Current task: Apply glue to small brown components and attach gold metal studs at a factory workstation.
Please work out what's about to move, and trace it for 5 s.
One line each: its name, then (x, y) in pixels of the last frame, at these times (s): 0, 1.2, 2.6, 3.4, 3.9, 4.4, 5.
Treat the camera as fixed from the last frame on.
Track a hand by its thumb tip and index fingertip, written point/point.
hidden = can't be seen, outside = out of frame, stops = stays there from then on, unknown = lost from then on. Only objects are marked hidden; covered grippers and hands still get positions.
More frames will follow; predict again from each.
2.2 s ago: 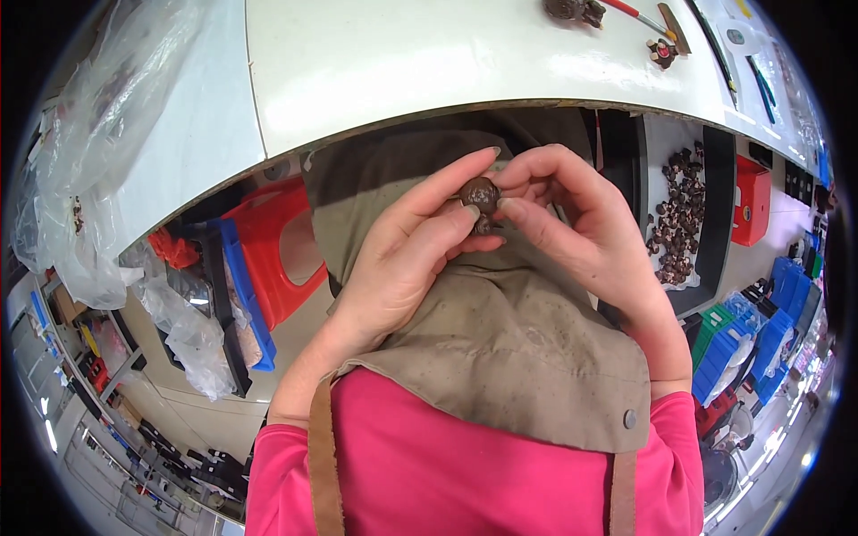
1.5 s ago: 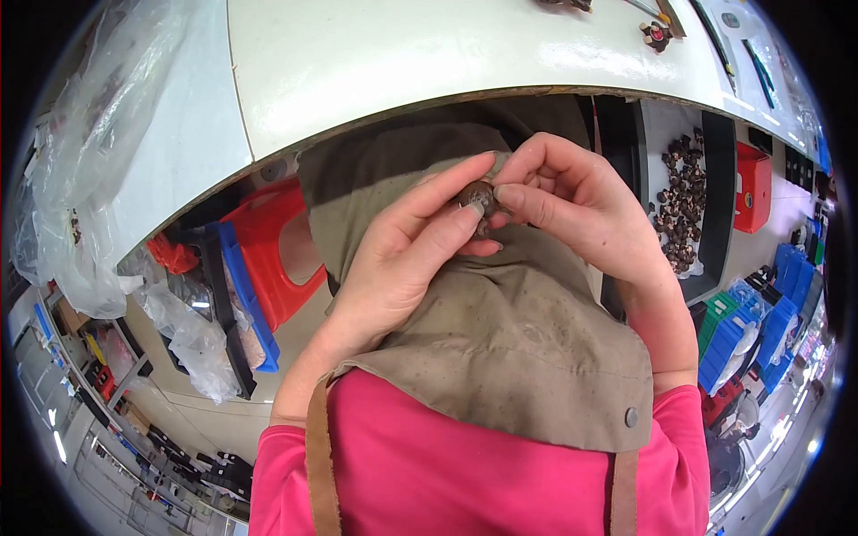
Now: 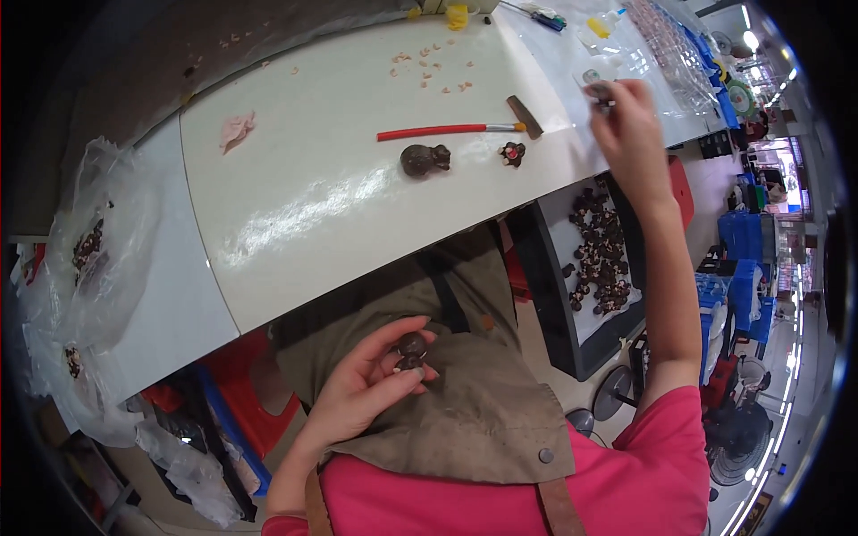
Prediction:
brown monkey figurine: (410, 352) (417, 373) (397, 378) (388, 381) (384, 382) (380, 382) (376, 385)
black craft knife: (602, 96) (455, 337) (402, 370) (397, 373) (392, 374) stops
left hand: (413, 378)/(418, 321) (425, 397)/(418, 345) (403, 401)/(398, 349) (395, 404)/(391, 355) (392, 406)/(386, 357) (392, 408)/(384, 357) (388, 410)/(379, 359)
right hand: (601, 109)/(595, 87) (472, 343)/(463, 336) (421, 376)/(426, 362) (410, 381)/(416, 365) (405, 382)/(414, 366) (401, 384)/(411, 369) unknown

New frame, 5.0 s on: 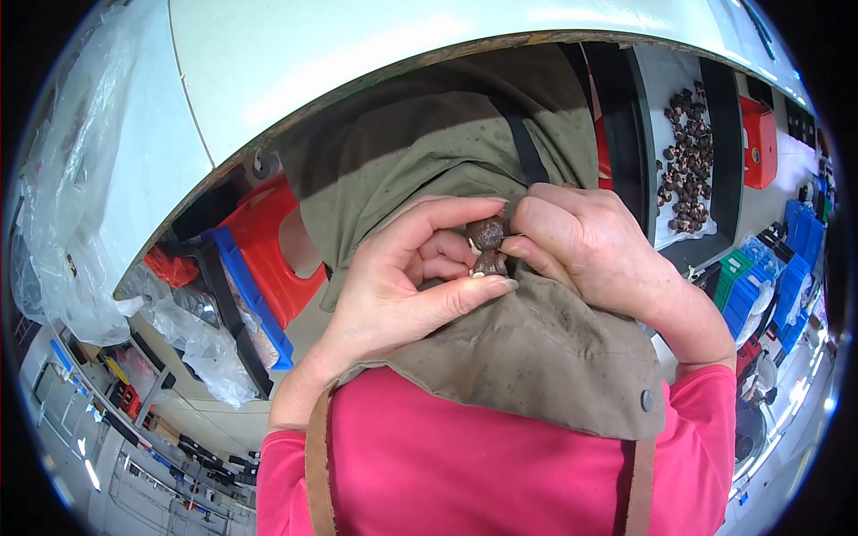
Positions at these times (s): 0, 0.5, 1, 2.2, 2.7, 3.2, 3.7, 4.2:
brown monkey figurine: (487, 244) (497, 247) (504, 249) (524, 239) (515, 239) (544, 216) (575, 195) (572, 211)
black craft knife: (524, 233) (525, 235) (533, 237) (566, 233) (705, 102) (744, 70) hidden hidden
left hand: (499, 285)/(496, 204) (508, 288)/(502, 206) (514, 290)/(508, 207) (530, 283)/(529, 189) (522, 277)/(525, 199) (511, 189)/(531, 157) (559, 198)/(561, 152) (561, 193)/(577, 162)

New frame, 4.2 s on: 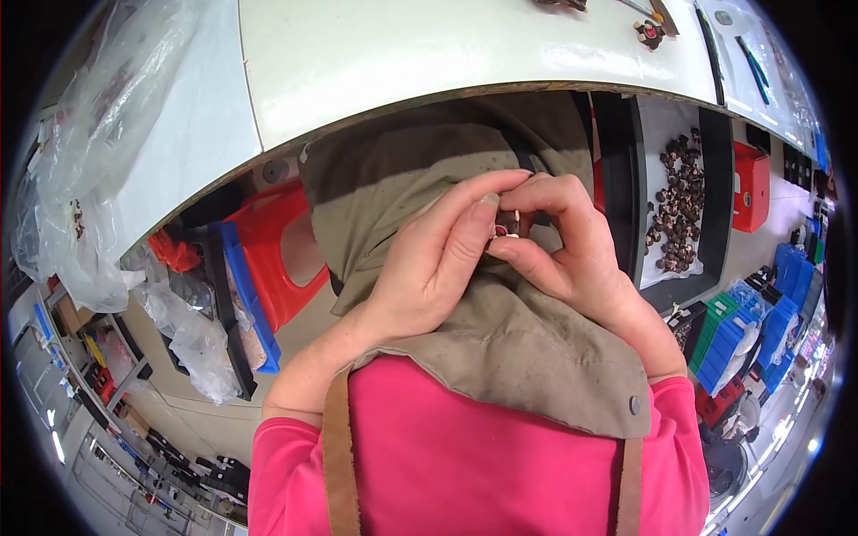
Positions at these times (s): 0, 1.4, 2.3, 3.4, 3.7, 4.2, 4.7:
brown monkey figurine: (501, 222) (498, 197) (480, 201) (443, 210) (445, 203) (453, 199) (439, 195)
left hand: (487, 206)/(512, 185) (487, 199)/(491, 144) (470, 213)/(475, 149) (429, 211)/(442, 165) (417, 194)/(448, 160) (435, 190)/(455, 157) (419, 184)/(447, 151)
right hand: (491, 258)/(510, 203) (491, 213)/(479, 172) (486, 222)/(472, 225) (443, 232)/(438, 205) (452, 228)/(449, 205) (452, 219)/(449, 201) (448, 215)/(446, 199)

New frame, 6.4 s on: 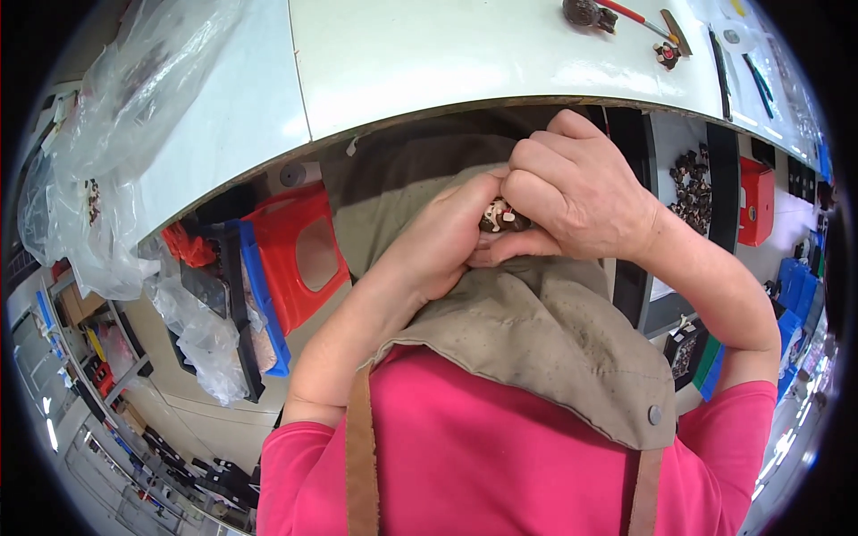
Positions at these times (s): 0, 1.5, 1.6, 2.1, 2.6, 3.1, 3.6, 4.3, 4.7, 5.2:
brown monkey figurine: (501, 216) (405, 138) (461, 117) hidden hidden hidden hidden hidden hidden hidden
brown monkey figurine: (589, 13) (566, 20) (532, 49) hidden hidden hidden hidden hidden hidden hidden
left hand: (484, 170)/(522, 174) (435, 128)/(445, 96) (409, 69)/(475, 57) unknown
right hand: (501, 249)/(526, 188) (557, 44)/(557, 1) (529, 80)/(527, 17) (731, 34)/(721, 22) (758, 98)/(744, 76) unknown

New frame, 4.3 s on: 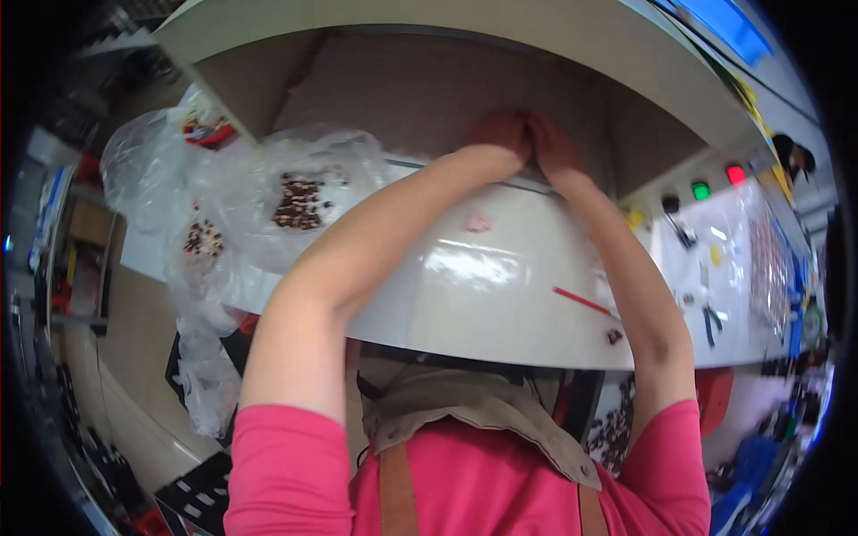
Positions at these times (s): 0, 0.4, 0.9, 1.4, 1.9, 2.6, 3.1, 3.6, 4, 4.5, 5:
red-handled brush: (585, 303) (585, 303) (585, 303) (585, 303) (585, 303) (585, 303) (585, 303) (608, 291) (614, 287) (665, 268) (665, 268)
bunch of tiny beige and brown parts: (599, 249) (599, 249) (599, 249) (599, 249) (599, 249) (599, 249) (599, 249) (599, 249) (583, 245) (595, 249) (555, 261)
left hand: (528, 141)/(528, 134) (543, 167)/(531, 150) (525, 107)/(523, 94) (567, 205)/(571, 180) (608, 197)/(601, 157) (489, 270)/(501, 251) (494, 241)/(510, 211) (530, 252)/(530, 200) (538, 278)/(544, 228) (580, 276)/(587, 229) (585, 243)/(582, 204)
right hand: (535, 127)/(531, 117) (564, 148)/(565, 136) (554, 130)/(554, 120) (601, 237)/(595, 219) (633, 269)/(627, 253) (605, 310)/(609, 303) (604, 203)/(604, 188) (611, 299)/(611, 276) (624, 303)/(621, 289) (633, 261)/(637, 244) (570, 252)/(565, 233)

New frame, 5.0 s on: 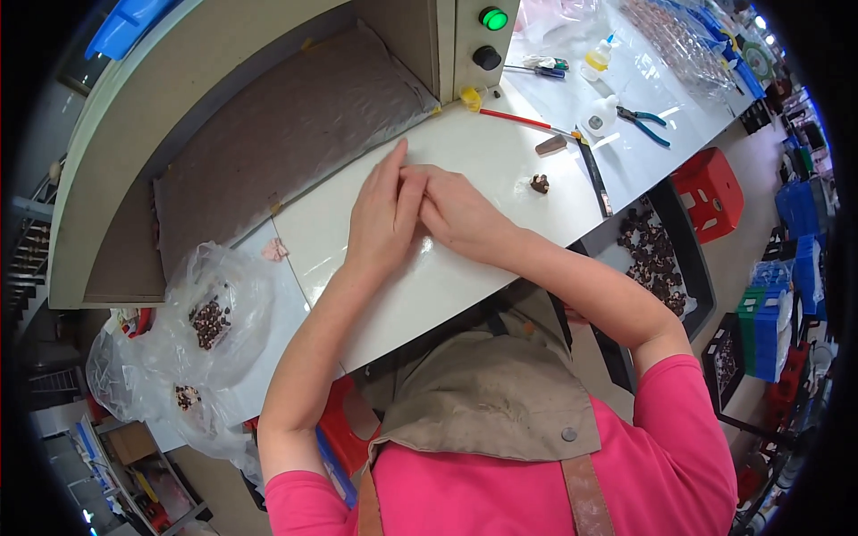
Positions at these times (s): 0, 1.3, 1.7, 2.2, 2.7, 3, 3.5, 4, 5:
red-handled brush: (527, 122) (491, 115) (508, 132) stops
bunch of tiny beige and brown parts: (421, 208) (422, 216) (422, 216) (422, 284) (422, 351) (448, 341) (366, 370) (277, 395) hidden
left hand: (418, 175)/(399, 142) (379, 320)/(381, 304) (427, 324)/(458, 319) (428, 322)/(461, 308) (430, 328)/(445, 310) (441, 319)/(458, 308) (419, 344)/(448, 335) (245, 380)/(253, 349) unknown
right hand: (421, 192)/(405, 179) (504, 121)/(502, 118) (408, 172)/(403, 175) (373, 337)/(390, 331) (406, 276)/(411, 285) (400, 303)/(390, 301) (398, 414)/(407, 412) (344, 266)/(364, 295) (362, 329)/(376, 332)

